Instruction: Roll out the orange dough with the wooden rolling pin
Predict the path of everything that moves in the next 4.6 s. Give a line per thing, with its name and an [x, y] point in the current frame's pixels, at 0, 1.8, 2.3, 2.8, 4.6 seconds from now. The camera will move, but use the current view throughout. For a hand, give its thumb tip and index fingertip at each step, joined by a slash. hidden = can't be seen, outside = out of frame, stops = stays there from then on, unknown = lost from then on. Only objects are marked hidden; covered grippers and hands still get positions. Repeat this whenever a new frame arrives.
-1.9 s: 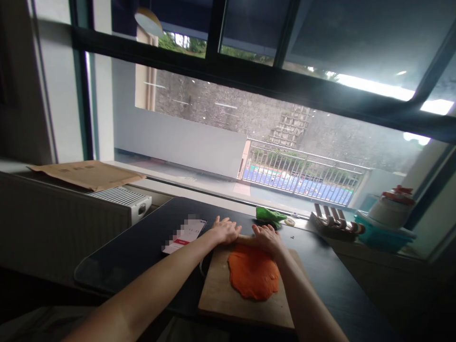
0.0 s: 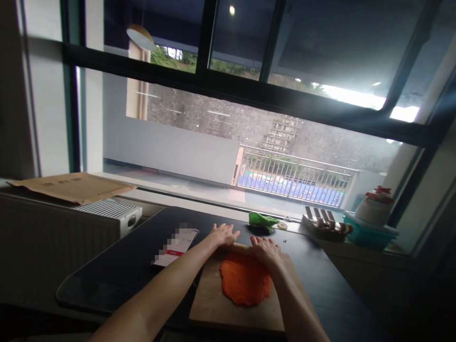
wooden rolling pin: [243, 248] [243, 248] [244, 259] [243, 249] [245, 244]
left hand: [241, 231]/[235, 227] [240, 228]/[235, 223] [239, 252]/[237, 245] [241, 236]/[235, 241] [242, 229]/[238, 232]
right hand: [253, 238]/[253, 241] [254, 238]/[254, 240] [255, 258]/[260, 249] [252, 243]/[253, 248] [254, 233]/[257, 240]

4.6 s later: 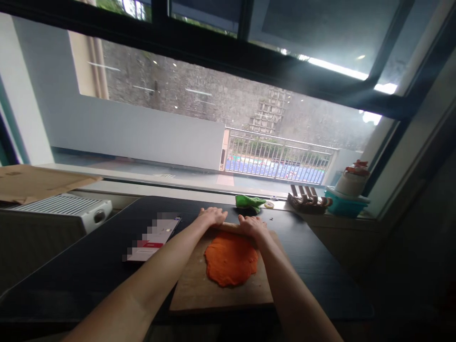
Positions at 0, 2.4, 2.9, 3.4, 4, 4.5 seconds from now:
wooden rolling pin: [231, 227] [230, 236] [226, 244] [226, 247] [228, 239] [224, 254]
left hand: [227, 213]/[223, 217] [228, 224]/[224, 221] [226, 230]/[223, 225] [224, 236]/[223, 232] [228, 222]/[222, 213] [222, 246]/[222, 234]
right hand: [239, 216]/[243, 222] [236, 234]/[238, 235] [236, 235]/[238, 239] [235, 242]/[236, 245] [238, 226]/[241, 229] [234, 251]/[237, 241]

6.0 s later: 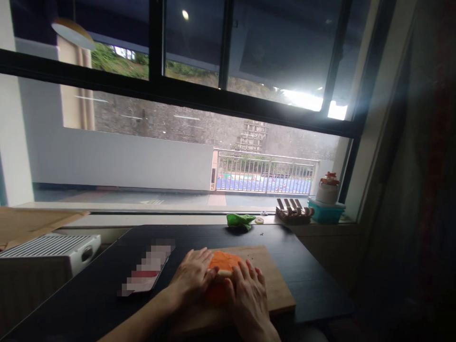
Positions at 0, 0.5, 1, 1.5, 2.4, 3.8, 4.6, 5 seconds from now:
wooden rolling pin: [223, 275] [223, 268] [220, 284] [223, 277] [224, 272] [223, 273] [215, 268] [211, 269]
left hand: [215, 269]/[214, 257] [219, 253]/[218, 246] [211, 283]/[214, 264] [218, 265]/[217, 256] [218, 268]/[216, 256] [209, 275]/[210, 259] [208, 266]/[206, 257] [204, 270]/[202, 259]
right hand: [231, 278]/[231, 268] [231, 258]/[233, 262] [233, 293]/[233, 275] [234, 274]/[234, 268] [234, 257]/[233, 259] [220, 263]/[217, 252] [211, 245]/[212, 238] [208, 244]/[209, 239]

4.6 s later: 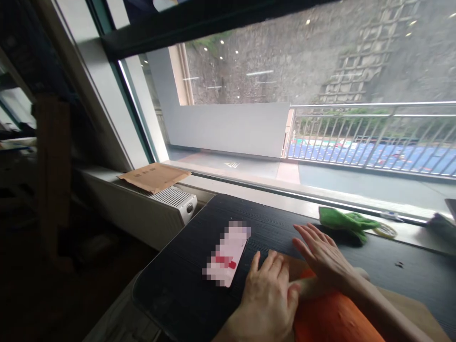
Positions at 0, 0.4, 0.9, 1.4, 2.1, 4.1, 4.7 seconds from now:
wooden rolling pin: [308, 287] [302, 288] [299, 285] [292, 284] [300, 297] [320, 331] outside
left hand: [301, 289]/[294, 265] [296, 292]/[289, 267] [291, 302]/[293, 281] [275, 303]/[284, 286] [284, 316]/[289, 292] unknown
right hand: [299, 245]/[297, 230] [296, 246]/[294, 233] [287, 242]/[285, 231] [280, 240]/[277, 228] [288, 255]/[282, 244] [351, 320]/[344, 278] outside/[377, 319]

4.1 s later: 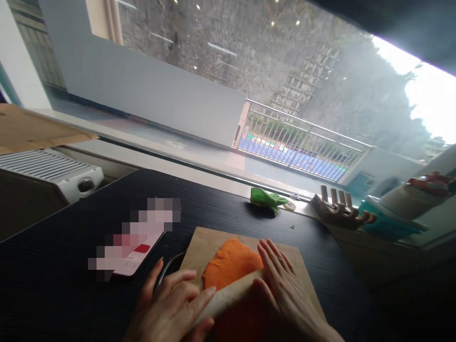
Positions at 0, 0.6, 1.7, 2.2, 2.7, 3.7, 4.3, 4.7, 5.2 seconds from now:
wooden rolling pin: [229, 295] [239, 313] [215, 268] [213, 272] [212, 274] [211, 271] [214, 285] [226, 266] [228, 264]
right hand: [254, 277]/[257, 246] [263, 330]/[271, 271] [217, 219]/[221, 208] [216, 218]/[219, 206] [215, 214]/[219, 201] [213, 221]/[216, 209] [220, 236]/[225, 220] [247, 221]/[247, 209] [255, 244]/[250, 227]

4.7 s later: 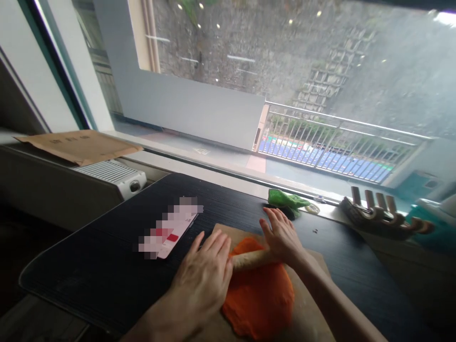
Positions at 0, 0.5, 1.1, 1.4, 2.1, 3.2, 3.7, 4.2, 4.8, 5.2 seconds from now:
wooden rolling pin: [242, 261] [245, 260] [256, 235] [247, 260] [249, 245] [249, 246] [250, 246] [254, 251] [259, 262] [257, 271]
left hand: [230, 260]/[234, 245] [240, 236]/[241, 223] [254, 201]/[250, 201] [237, 245]/[252, 235] [248, 227]/[250, 213] [280, 252]/[283, 240] [285, 254]/[286, 242] [289, 256]/[288, 242] [290, 275]/[296, 255] [250, 276]/[267, 246]
right hand: [264, 220]/[264, 209] [272, 243]/[267, 226] [280, 228]/[277, 217] [265, 249]/[262, 232] [270, 231]/[269, 220] [317, 264]/[309, 243] [325, 270]/[320, 245] [332, 274]/[324, 248] [335, 271]/[326, 245] [291, 268]/[287, 246]

